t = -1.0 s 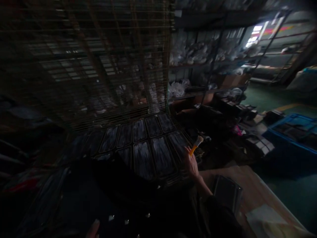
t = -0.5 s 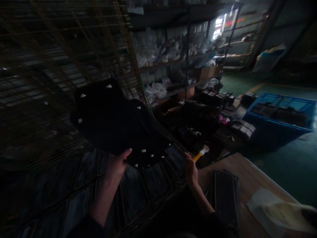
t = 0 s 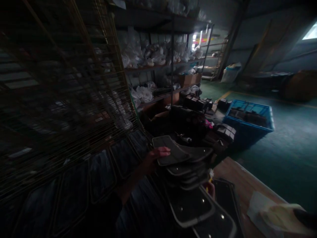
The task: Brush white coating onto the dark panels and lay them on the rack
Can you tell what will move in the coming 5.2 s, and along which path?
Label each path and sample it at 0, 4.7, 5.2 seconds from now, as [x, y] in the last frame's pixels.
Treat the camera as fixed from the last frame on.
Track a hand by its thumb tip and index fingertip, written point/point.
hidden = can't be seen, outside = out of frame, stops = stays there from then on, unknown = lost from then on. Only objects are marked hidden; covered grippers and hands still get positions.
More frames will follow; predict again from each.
yellow-handled brush: hidden [283, 199] [268, 200]
stack of dark panels: [191, 182] [185, 216] [185, 216]
dark rectangular panel: [171, 150] [168, 164] [168, 164]
left hand: [167, 159]/[166, 155] outside outside

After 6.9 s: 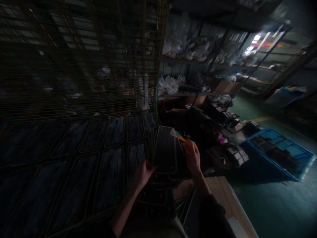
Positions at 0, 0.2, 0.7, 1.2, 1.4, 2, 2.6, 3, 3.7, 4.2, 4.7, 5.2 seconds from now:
yellow-handled brush: [183, 139] [181, 140] [179, 140] [171, 134] [169, 134] [170, 167] [160, 129] [158, 152] [170, 132] [166, 132] [174, 171] [185, 149]
dark rectangular panel: [166, 150] [165, 150] [164, 150] [161, 154] [161, 154] [160, 151] [160, 153] stops
left hand: [156, 165]/[151, 167] [156, 166]/[151, 169] [155, 167]/[151, 172] [152, 170]/[147, 176] [152, 171]/[147, 177] [150, 170]/[146, 176] [149, 170]/[145, 176] [149, 170]/[145, 175] [148, 169]/[145, 176] [148, 169]/[146, 176] [149, 170]/[146, 176] [150, 169]/[148, 172]
right hand: [192, 143]/[188, 140] [191, 144]/[187, 141] [188, 144]/[185, 141] [173, 137]/[170, 133] [172, 139]/[168, 135] [176, 166]/[172, 166] [164, 130]/[162, 129] [163, 151]/[159, 150] [173, 134]/[170, 132] [169, 133]/[166, 131] [181, 168]/[176, 168] [194, 153]/[189, 151]

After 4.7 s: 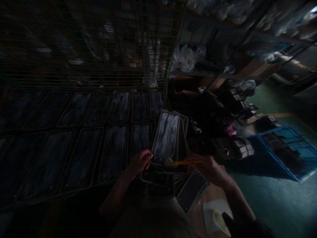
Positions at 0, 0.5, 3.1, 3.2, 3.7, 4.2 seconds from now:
yellow-handled brush: [182, 163] [199, 141] [179, 132] [183, 134] [191, 127] [192, 141]
dark rectangular panel: [166, 138] [166, 139] [17, 105] stops
dark rectangular panel: [183, 139] [183, 139] [148, 138] [157, 144] [181, 147] [180, 145]
right hand: [191, 161]/[184, 160] [210, 148]/[202, 144] [174, 142]/[170, 138] [179, 146]/[174, 139] [194, 136]/[191, 130] [195, 144]/[189, 140]

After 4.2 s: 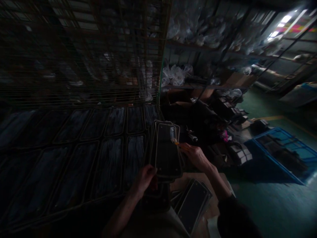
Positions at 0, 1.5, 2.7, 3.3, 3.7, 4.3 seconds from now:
yellow-handled brush: [180, 146] [170, 157] [178, 139] [176, 163] [169, 144] [185, 174]
right hand: [183, 149]/[178, 146] [177, 159]/[172, 158] [185, 140]/[180, 140] [183, 163]/[177, 164] [177, 140]/[174, 141] [194, 170]/[188, 171]

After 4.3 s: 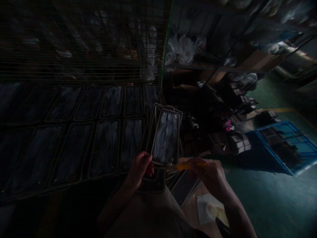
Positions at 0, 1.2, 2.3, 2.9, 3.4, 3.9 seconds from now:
yellow-handled brush: [184, 167] [176, 119] hidden hidden hidden [190, 141]
dark rectangular panel: [166, 138] [160, 142] [106, 143] [16, 160] outside hidden
left hand: [153, 156]/[150, 159] [145, 161]/[143, 161] [32, 160]/[32, 159] unknown
right hand: [195, 164]/[188, 164] [179, 125]/[176, 121] unknown

